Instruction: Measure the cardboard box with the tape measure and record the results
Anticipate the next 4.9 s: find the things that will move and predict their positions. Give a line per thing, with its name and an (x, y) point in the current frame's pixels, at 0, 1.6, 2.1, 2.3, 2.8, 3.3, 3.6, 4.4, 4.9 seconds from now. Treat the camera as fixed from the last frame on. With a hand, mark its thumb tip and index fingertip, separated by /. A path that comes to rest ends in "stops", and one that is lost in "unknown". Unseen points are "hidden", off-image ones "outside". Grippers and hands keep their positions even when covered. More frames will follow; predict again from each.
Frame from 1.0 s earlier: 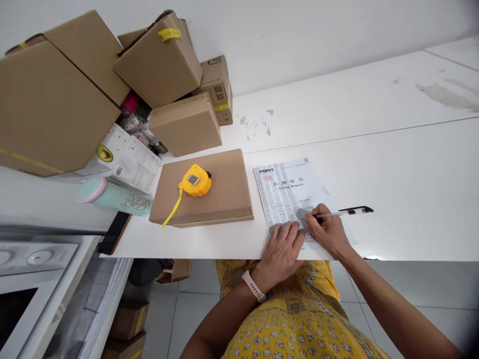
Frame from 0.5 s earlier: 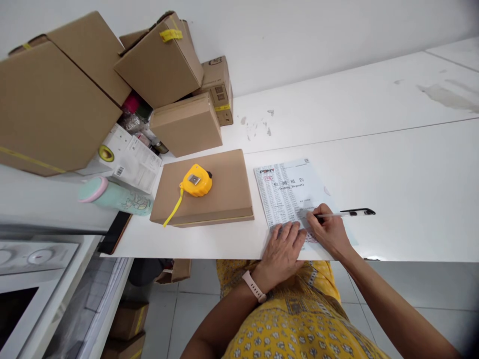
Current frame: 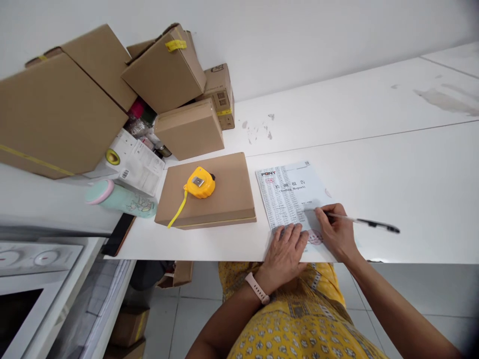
brown cardboard box with yellow tape: (207, 192) (215, 195) (283, 149) (302, 156) (307, 163) (322, 168) stops
yellow tape measure: (200, 183) (148, 210) (216, 160) (244, 163) (243, 169) (284, 180) (256, 151) (230, 158) (230, 160)
black and clear pen: (359, 220) (333, 242) stops
left hand: (310, 261)/(307, 233) (134, 211)/(152, 203) (215, 164)/(223, 154) (250, 161)/(252, 156) (247, 172)/(252, 164) (285, 180)/(293, 181) (252, 141)/(264, 148) (227, 146)/(239, 160) (226, 146)/(238, 163)
right hand: (316, 209)/(319, 213) (262, 194)/(255, 176) (352, 133)/(323, 132) (361, 141)/(333, 141) (362, 158)/(339, 149) (332, 148)/(305, 182) (360, 111)/(346, 136) (341, 133)/(340, 151) (338, 135)/(344, 152)

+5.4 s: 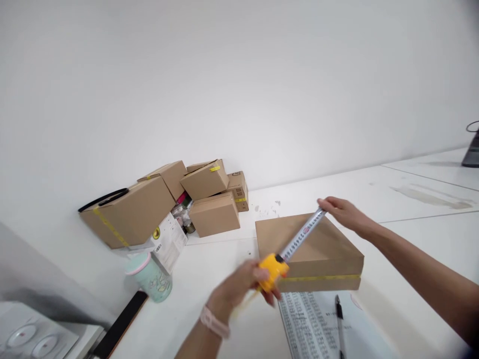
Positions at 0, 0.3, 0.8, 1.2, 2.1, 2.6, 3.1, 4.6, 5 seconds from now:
brown cardboard box with yellow tape: (309, 253) (309, 253) (309, 253) (309, 253) (309, 248) (312, 245) (312, 244) (310, 249) (310, 251)
yellow tape measure: (272, 271) (323, 278) (375, 307) (361, 307) (260, 279) (268, 276) (343, 335) (352, 348) (353, 350)
left hand: (272, 275)/(284, 273) (320, 275)/(329, 279) (381, 300)/(371, 294) (365, 301)/(357, 295) (262, 281)/(253, 262) (281, 286)/(261, 255) outside/(325, 301) outside/(331, 312) outside/(331, 313)

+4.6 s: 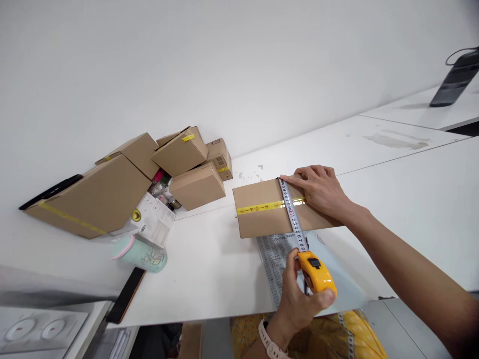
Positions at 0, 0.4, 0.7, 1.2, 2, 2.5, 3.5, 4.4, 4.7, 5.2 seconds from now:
brown cardboard box with yellow tape: (284, 206) (285, 207) (285, 207) (289, 217) (269, 202) (273, 200) stops
yellow tape measure: (317, 274) (317, 275) (308, 277) (237, 248) (236, 238) (272, 262) (255, 197) stops
black and clear pen: (307, 268) (307, 268) (307, 268) (307, 268) (307, 268) (307, 268) (308, 264) (342, 257) (346, 254) (344, 268)
left hand: (336, 297)/(302, 252) (334, 299)/(302, 252) (321, 297)/(295, 251) (239, 252)/(232, 233) (244, 241)/(229, 226) (271, 284)/(288, 246) (264, 211)/(249, 186) (319, 310)/(309, 284) stops
right hand: (302, 186)/(279, 177) (305, 185)/(281, 178) (306, 185)/(283, 176) (318, 200)/(324, 180) (308, 209)/(308, 197) (367, 207)/(345, 201) (303, 245)/(313, 249) (313, 252)/(309, 266) (304, 256)/(309, 262) (303, 263)/(314, 271)

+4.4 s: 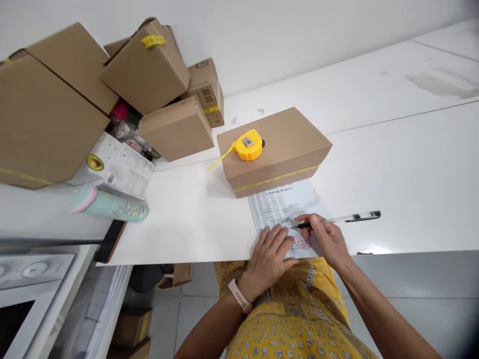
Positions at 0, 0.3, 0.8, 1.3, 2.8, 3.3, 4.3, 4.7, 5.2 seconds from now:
black and clear pen: (339, 219) (341, 215) (333, 228) (328, 227) stops
right hand: (309, 214)/(298, 225) (295, 216)/(298, 221) (292, 221)/(302, 229) (290, 221)/(300, 229) (291, 220)/(302, 229) (291, 220)/(302, 228) (294, 220)/(303, 229) stops

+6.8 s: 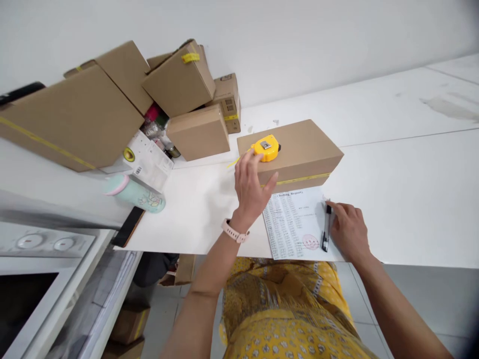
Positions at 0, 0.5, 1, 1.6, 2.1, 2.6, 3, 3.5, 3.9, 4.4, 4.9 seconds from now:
yellow tape measure: (266, 149) (271, 153) (283, 183) (222, 156) (226, 157) (227, 160) (227, 160) (298, 207) (309, 188) (317, 192) (315, 193)
left hand: (277, 173)/(264, 156) (284, 154)/(274, 148) (299, 172)/(287, 169) (222, 141)/(223, 150) (227, 143)/(228, 150) (226, 147)/(229, 153) (229, 151)/(232, 156) (316, 200)/(306, 195) (323, 166)/(314, 176) (334, 171)/(316, 179) (330, 171)/(316, 179)
right hand: (337, 217)/(324, 202) (340, 209)/(334, 202) (331, 168)/(315, 185) (332, 130)/(336, 136) (319, 135)/(325, 145) (320, 133)/(326, 145) (325, 130)/(330, 138) (311, 108)/(304, 122) (299, 120)/(290, 121) (286, 124)/(281, 126) (283, 127)/(280, 126)

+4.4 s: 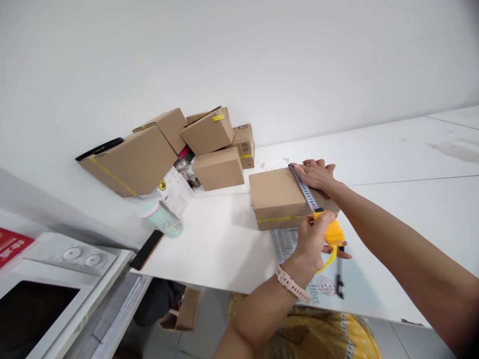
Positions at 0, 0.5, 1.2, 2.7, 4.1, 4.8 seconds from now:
brown cardboard box with yellow tape: (290, 198) (290, 198) (297, 197) (304, 206) (292, 202) (290, 203)
yellow tape measure: (330, 229) (328, 230) (253, 223) (341, 306) (244, 241) (295, 316)
left hand: (337, 211)/(324, 216) (334, 210)/(324, 216) (258, 218)/(252, 208) (366, 322)/(340, 292) (250, 240)/(241, 226) outside/(297, 288)
right hand: (294, 166)/(290, 166) (292, 168)/(289, 166) (343, 184)/(334, 176) (328, 186)/(306, 175) (333, 203)/(341, 177) (403, 214)/(383, 198)

